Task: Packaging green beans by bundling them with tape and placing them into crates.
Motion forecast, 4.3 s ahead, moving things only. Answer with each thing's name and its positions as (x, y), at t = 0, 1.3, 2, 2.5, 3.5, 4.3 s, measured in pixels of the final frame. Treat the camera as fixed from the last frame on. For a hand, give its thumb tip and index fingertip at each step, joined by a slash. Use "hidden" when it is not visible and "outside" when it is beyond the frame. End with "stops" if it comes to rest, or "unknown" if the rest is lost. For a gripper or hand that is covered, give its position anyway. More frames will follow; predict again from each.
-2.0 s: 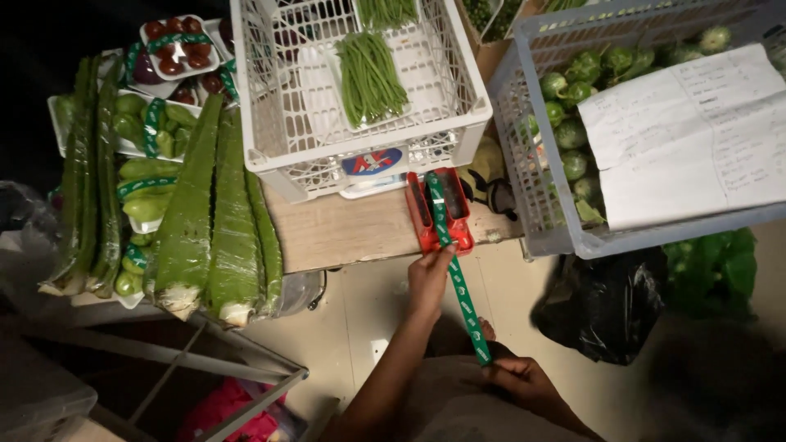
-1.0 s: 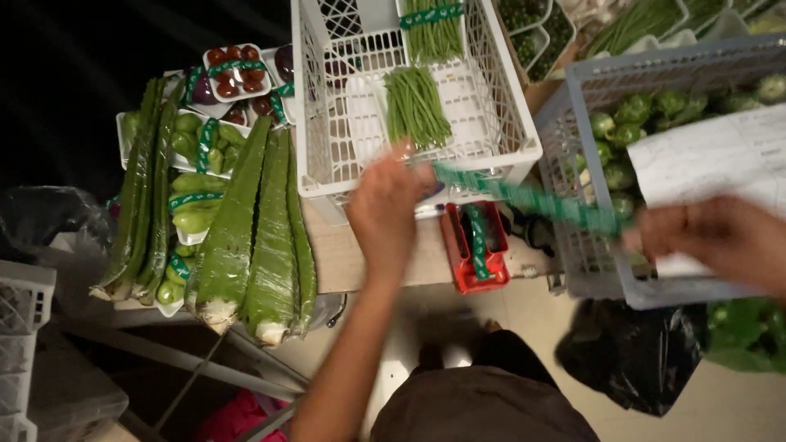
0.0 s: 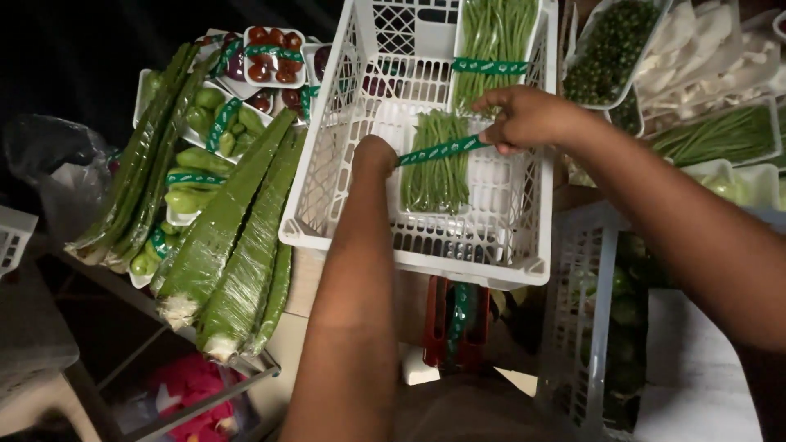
tray of green beans: (436, 163) (439, 156) (432, 78) (457, 86) (478, 87) (489, 83)
strip of green printed tape: (440, 150) (458, 148) (445, 91) (453, 124) (479, 111) (481, 105)
tray of green beans: (715, 138) (715, 138) (715, 138) (715, 138) (715, 138) (693, 145)
left hand: (389, 164)/(383, 162) (406, 117)/(401, 141) (373, 51)/(379, 58) (410, 47)/(434, 62) (438, 58)/(442, 62) (655, 23)/outside
right hand: (484, 142)/(474, 113) (512, 146)/(504, 131) (523, 80)/(525, 87) (492, 118)/(491, 119) (690, 93)/(687, 96) (748, 127)/(760, 132)

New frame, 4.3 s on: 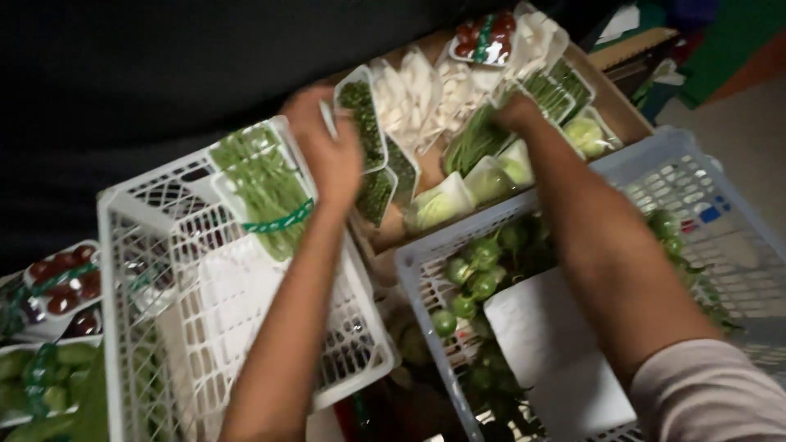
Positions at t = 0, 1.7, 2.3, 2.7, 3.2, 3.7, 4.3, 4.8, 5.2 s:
tray of green beans: (479, 138) (260, 334) outside outside outside outside outside outside outside
olive cloth with black trim: (408, 334) (408, 334) (408, 334) (436, 357) outside outside (278, 413) outside outside
left hand: (342, 115)/(327, 94) (236, 195)/(250, 161) outside/(191, 415) outside/(237, 406) outside/(279, 387) outside/(332, 408) outside/(225, 419) outside/(115, 430) outside/(142, 418)

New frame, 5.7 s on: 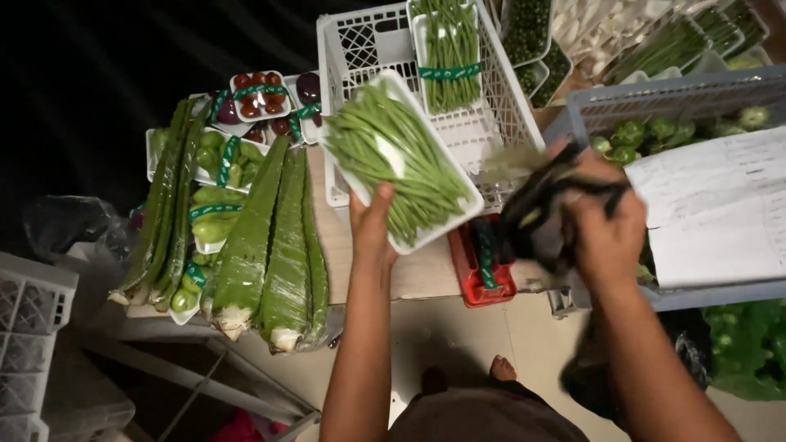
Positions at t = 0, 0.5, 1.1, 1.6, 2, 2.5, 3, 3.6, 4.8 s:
tray of green beans: (399, 160) (463, 224) (419, 190) (381, 272) (399, 291) (403, 274) (413, 278) stops
olive cloth with black trim: (547, 209) (487, 156) (513, 281) (580, 354) (532, 259) (533, 249) (541, 262) stops
left hand: (395, 183)/(364, 165) (470, 246)/(434, 189) (408, 203)/(361, 191) (355, 277)/(352, 258) (397, 280)/(381, 287) (408, 271)/(386, 292) (460, 313)/(450, 304) (487, 294)/(476, 283) (493, 293)/(494, 294)
right hand: (557, 193)/(556, 189) (475, 112)/(456, 105) (502, 237)/(485, 199) (556, 287)/(558, 275) (523, 241)/(522, 225) (525, 260)/(522, 259) (495, 276)/(491, 281) (496, 289)/(497, 299) (531, 423)/(541, 436)

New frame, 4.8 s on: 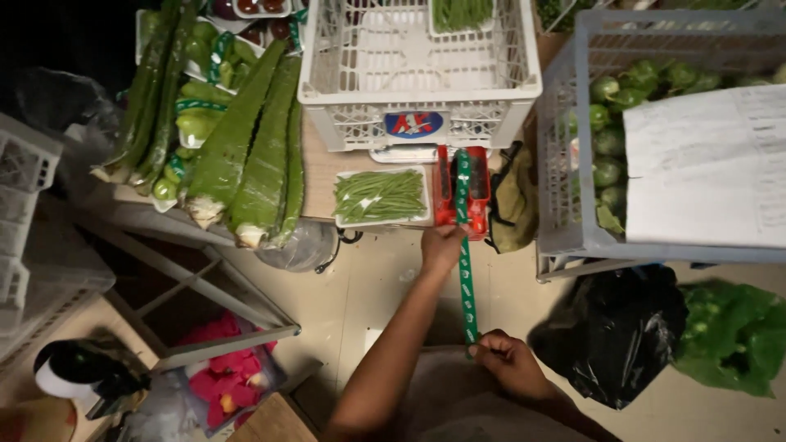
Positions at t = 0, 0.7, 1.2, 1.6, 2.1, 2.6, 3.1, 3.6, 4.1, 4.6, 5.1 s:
tray of green beans: (381, 195) (381, 195) (381, 195) (386, 199) (389, 202) (392, 206) (385, 203) (384, 207) (407, 237) (437, 168) outside
strip of green printed tape: (468, 292) (407, 234) (396, 218) (401, 216) (402, 218) (402, 222) (402, 231) (398, 238) (401, 256) (439, 193) (506, 23)
left hand: (466, 228)/(467, 229) (394, 181)/(392, 178) (384, 169)/(385, 171) (385, 167)/(387, 168) (389, 172)/(391, 171) (383, 174)/(382, 179) (407, 165)/(391, 185) (401, 161)/(400, 183) (436, 175)/(432, 209) (499, 117)/(475, 121) outside/(435, 7)
right hand: (472, 348)/(479, 360) (423, 290)/(425, 295) (403, 263)/(406, 271) (411, 260)/(412, 269) (407, 260)/(409, 268) (407, 263)/(409, 271) (410, 274)/(415, 282) (423, 274)/(420, 275) (448, 222)/(447, 211) (524, 149)/(478, 152) (597, 48)/(543, 11)

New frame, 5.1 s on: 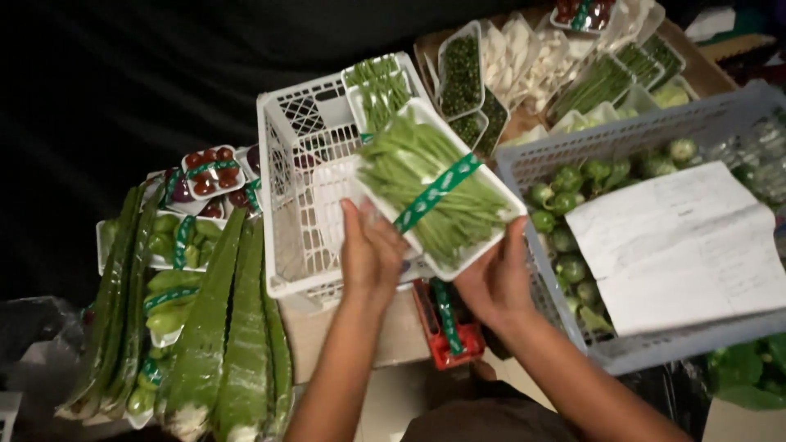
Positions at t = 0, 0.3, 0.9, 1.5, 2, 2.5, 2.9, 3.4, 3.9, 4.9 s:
tray of green beans: (436, 190) (396, 173) (382, 153) (390, 161) (396, 143) stops
olive cloth with black trim: (498, 305) (498, 305) (498, 305) (498, 305) (498, 305) (498, 305) (498, 305) (498, 305) (498, 305) (522, 328)
strip of green printed tape: (437, 193) (396, 175) (389, 165) (396, 173) (403, 156) stops
tray of green beans: (592, 88) (592, 88) (592, 88) (592, 88) (601, 85) (580, 84) (611, 65) outside (409, 159) (416, 284)
left hand: (341, 200)/(372, 186) (334, 168)/(365, 159) (337, 133)/(356, 149) (342, 132)/(336, 133) (587, 98)/(580, 91) (589, 108)/(570, 118) (573, 103)/(557, 111) outside/(611, 19) (374, 172)/(376, 152) (424, 304)/(397, 257)
right hand: (522, 220)/(465, 185) (496, 246)/(482, 214) (621, 170)/(604, 153) (668, 33)/(665, 37) (609, 65)/(612, 75) (573, 89)/(591, 86) (623, 51)/(639, 43) outside (494, 333)/(485, 321) (552, 351)/(557, 319)

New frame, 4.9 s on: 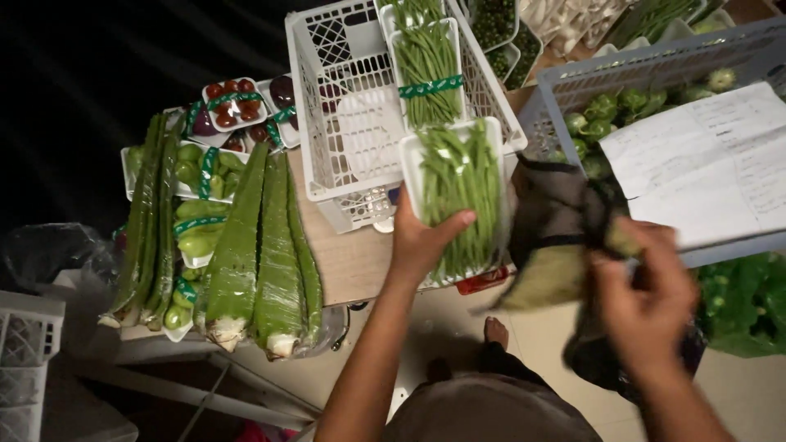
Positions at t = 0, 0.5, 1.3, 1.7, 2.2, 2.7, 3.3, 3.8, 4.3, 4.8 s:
olive cloth with black trim: (562, 239) (486, 201) (463, 190) (518, 250) (560, 253) (491, 302) (565, 222) (520, 224) (509, 282) (509, 282)
tray of green beans: (457, 200) (496, 255) (404, 144) (422, 184) (497, 236) (445, 196) (404, 200) (457, 206) (502, 200) (515, 186)
left hand: (469, 213)/(436, 176) (463, 219)/(457, 196) (370, 162)/(366, 168) (409, 170)/(365, 170) (489, 246)/(456, 180) (408, 175)/(387, 173) (361, 183)/(392, 178) (374, 192)/(398, 170) (443, 180)/(459, 176) (459, 253)/(448, 221)
right hand: (596, 255)/(603, 224) (448, 175)/(453, 161) (458, 243)/(470, 217) (550, 218)/(516, 213) (544, 152)/(531, 150) (555, 220)/(540, 211) (584, 233)/(595, 204) (501, 226)/(509, 235) (551, 185)/(497, 182) (565, 177)/(522, 166)

